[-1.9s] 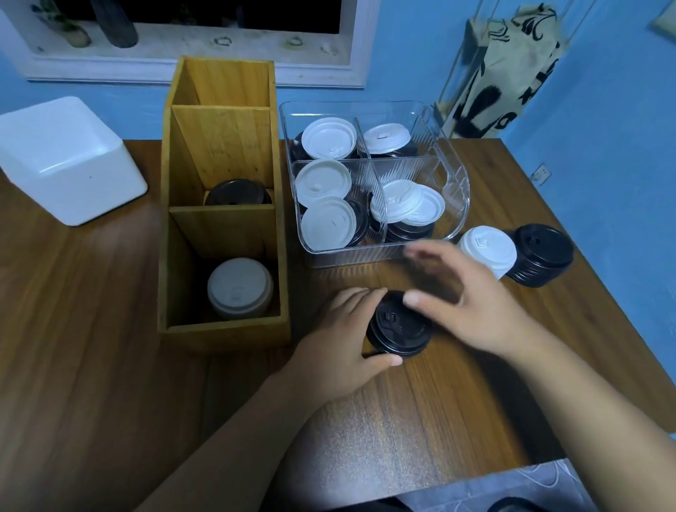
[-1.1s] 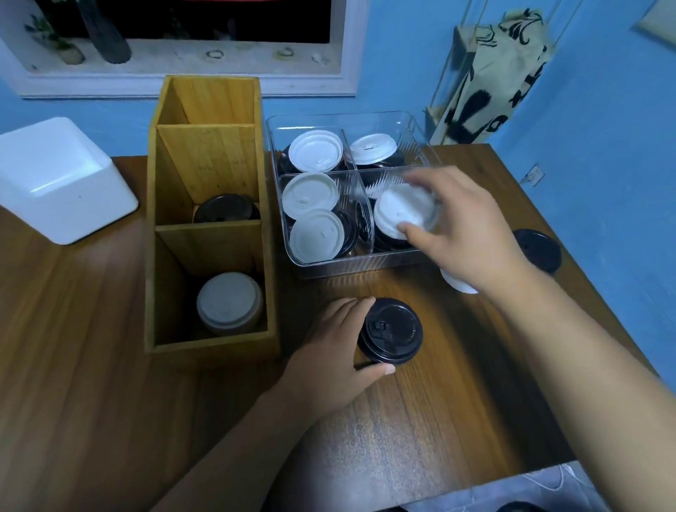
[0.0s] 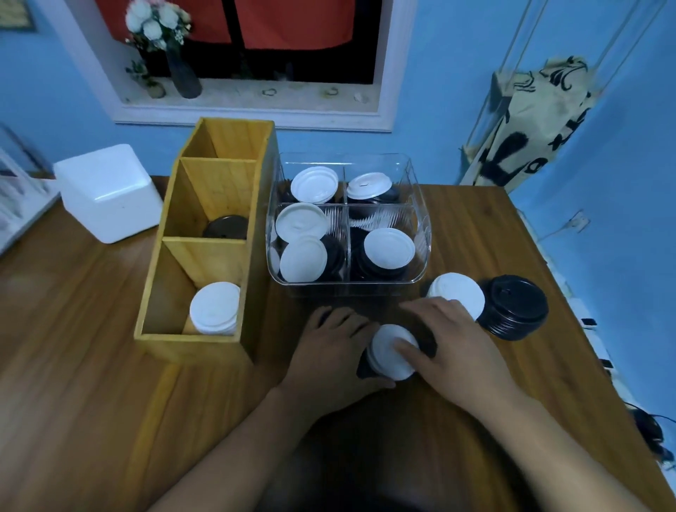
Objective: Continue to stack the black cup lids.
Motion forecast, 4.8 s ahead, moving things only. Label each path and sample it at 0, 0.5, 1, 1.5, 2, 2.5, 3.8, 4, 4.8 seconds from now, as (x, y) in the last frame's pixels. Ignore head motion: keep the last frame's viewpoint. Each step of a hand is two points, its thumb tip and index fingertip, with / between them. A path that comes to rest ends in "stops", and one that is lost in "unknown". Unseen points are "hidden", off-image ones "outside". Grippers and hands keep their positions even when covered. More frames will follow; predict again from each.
white cup lid: (389, 248) (377, 249) (438, 347) (454, 383) (397, 352) (391, 354) stops
white cup lid: (303, 260) (303, 260) (303, 260) (303, 260) (303, 260) (303, 260) (452, 387) (453, 403) (444, 399)
right hand: (394, 344)/(400, 307) (370, 270)/(362, 231) (417, 380)/(450, 330) (447, 413)/(446, 351) (381, 372)/(392, 326) (372, 377)/(383, 333) (453, 349)/(444, 358) (454, 360)/(444, 367) (430, 431)/(444, 368)

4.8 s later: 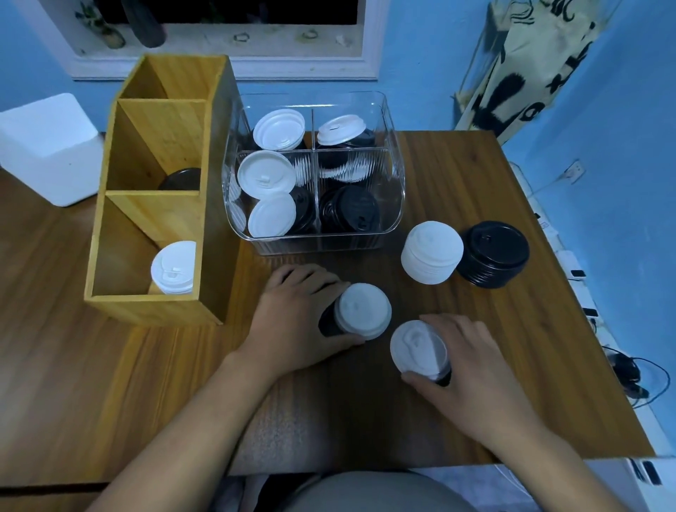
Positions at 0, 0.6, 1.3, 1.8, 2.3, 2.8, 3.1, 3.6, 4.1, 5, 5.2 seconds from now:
white cup lid: (418, 349) (365, 307) (364, 311) (365, 308) (365, 308) (365, 308) (365, 308) hidden hidden hidden hidden
white cup lid: (271, 215) (271, 215) (271, 215) (266, 217) (375, 254) (429, 346) (428, 341) (367, 306) stops
white cup lid: (266, 175) (266, 175) (266, 175) (266, 175) (266, 175) (266, 175) (266, 175) (266, 175) (266, 175) (270, 182) (312, 187)
right hand: (402, 380)/(418, 319) (360, 330)/(349, 278) (348, 315)/(343, 283) (294, 208)/(281, 217) (397, 232)/(380, 238) (434, 331)/(439, 302) (420, 371)/(425, 312) (367, 329)/(352, 278) (367, 330)/(346, 281) (285, 156)/(285, 152) (335, 173)/(340, 167)

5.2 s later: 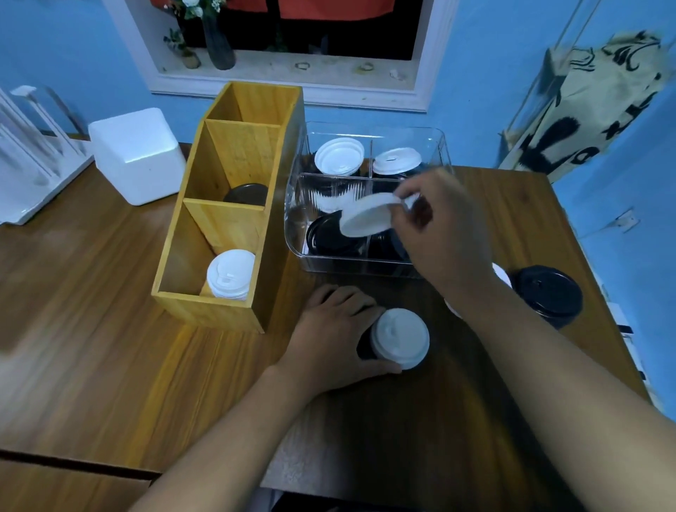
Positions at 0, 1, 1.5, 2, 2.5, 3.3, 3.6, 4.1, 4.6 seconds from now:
white cup lid: (371, 214) (467, 368) (403, 333) stops
black cup lid: (404, 237) (404, 237) (404, 237) (404, 237) (392, 235) (471, 366) (481, 385) (479, 397) (423, 358)
left hand: (401, 363)/(381, 305) (405, 368)/(383, 309) (408, 367)/(383, 312) (407, 366)/(387, 309) (406, 364)/(385, 303) (404, 364)/(384, 304) (405, 365)/(384, 302) (356, 363)/(342, 287) (342, 366)/(320, 288)
right hand: (397, 204)/(402, 200) (462, 402)/(459, 340) (394, 357)/(388, 304) (387, 355)/(385, 307) (388, 250)/(388, 207) (444, 379)/(460, 322) (471, 406)/(473, 337) (467, 436)/(473, 352) (420, 402)/(421, 325)

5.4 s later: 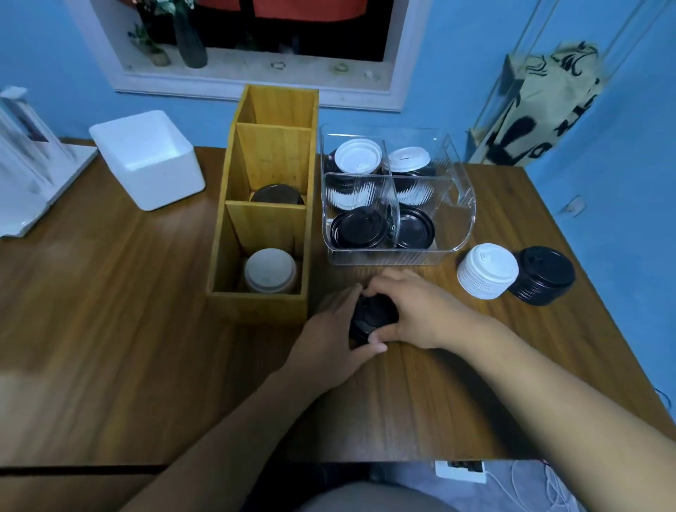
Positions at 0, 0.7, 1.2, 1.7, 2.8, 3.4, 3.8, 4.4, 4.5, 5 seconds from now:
black cup lid: (360, 226) (348, 232) (411, 372) (418, 381) (387, 311) (376, 312) (377, 310) (372, 301) stops
black cup lid: hidden hidden (354, 231) (354, 231) (354, 231) (354, 231) (354, 231) (345, 237) (346, 229) (405, 266)
left hand: (386, 341)/(360, 280) (386, 329)/(353, 268) (384, 335)/(350, 270) (384, 337)/(350, 274) (387, 344)/(352, 271) (384, 343)/(347, 266) (386, 333)/(355, 272) (381, 328)/(348, 267) stops
right hand: (368, 340)/(365, 295) (365, 244)/(340, 213) (405, 408)/(396, 334) (429, 415)/(401, 356) (388, 339)/(379, 281) (381, 332)/(356, 286) (377, 325)/(353, 288) (366, 237)/(327, 221) (361, 242)/(330, 208) (410, 277)/(388, 235)

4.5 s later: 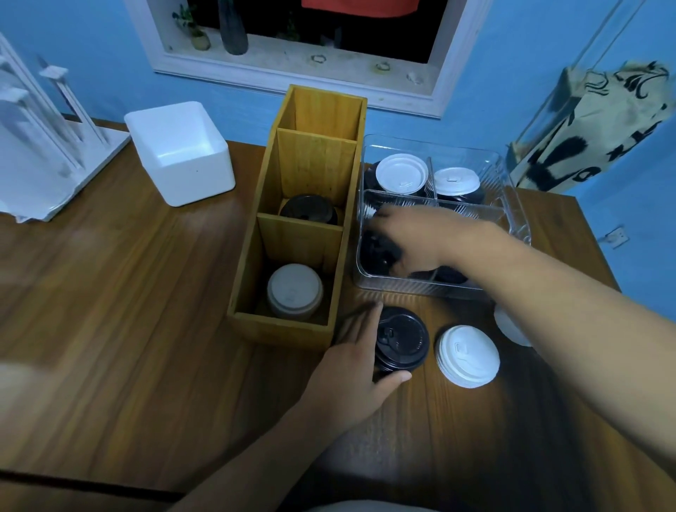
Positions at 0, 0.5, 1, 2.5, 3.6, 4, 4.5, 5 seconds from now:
black cup lid: (380, 251) (452, 315) (442, 458) (401, 338) stops
black cup lid: hidden (387, 263) (387, 263) (387, 263) (376, 258) (377, 256) (443, 299) (438, 415)
right hand: (395, 268)/(365, 226) (458, 332)/(436, 276) (449, 440)/(451, 404) (385, 371)/(392, 306) (397, 257)/(391, 268) (403, 265)/(391, 262) (475, 306)/(476, 317) (486, 416)/(478, 421)

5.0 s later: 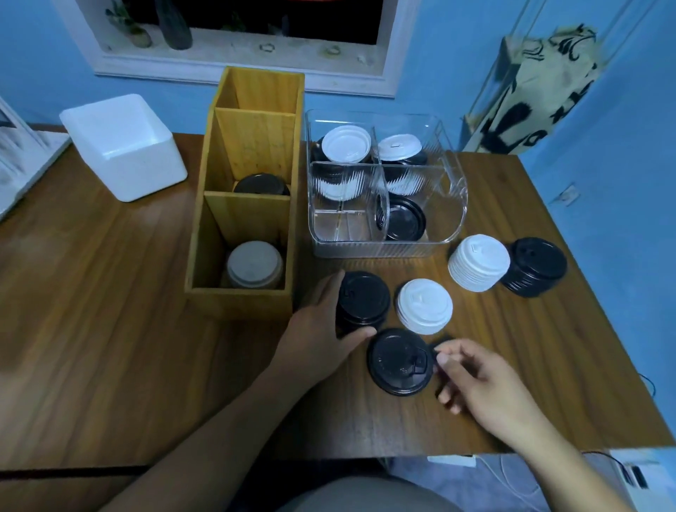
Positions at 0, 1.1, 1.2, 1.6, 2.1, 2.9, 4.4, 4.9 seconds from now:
black cup lid: (400, 361) (397, 380) (393, 377) (376, 304) (359, 301) (361, 291) stops
black cup lid: (401, 220) (401, 220) (401, 220) (401, 220) (401, 220) (403, 222) (415, 369) (409, 389)
right hand: (442, 354)/(435, 360) (390, 415)/(396, 334) (370, 408)/(391, 334) (367, 344)/(365, 276) (346, 321)/(342, 273) (398, 218)/(402, 212) (421, 335)/(415, 330) (396, 427)/(403, 363)

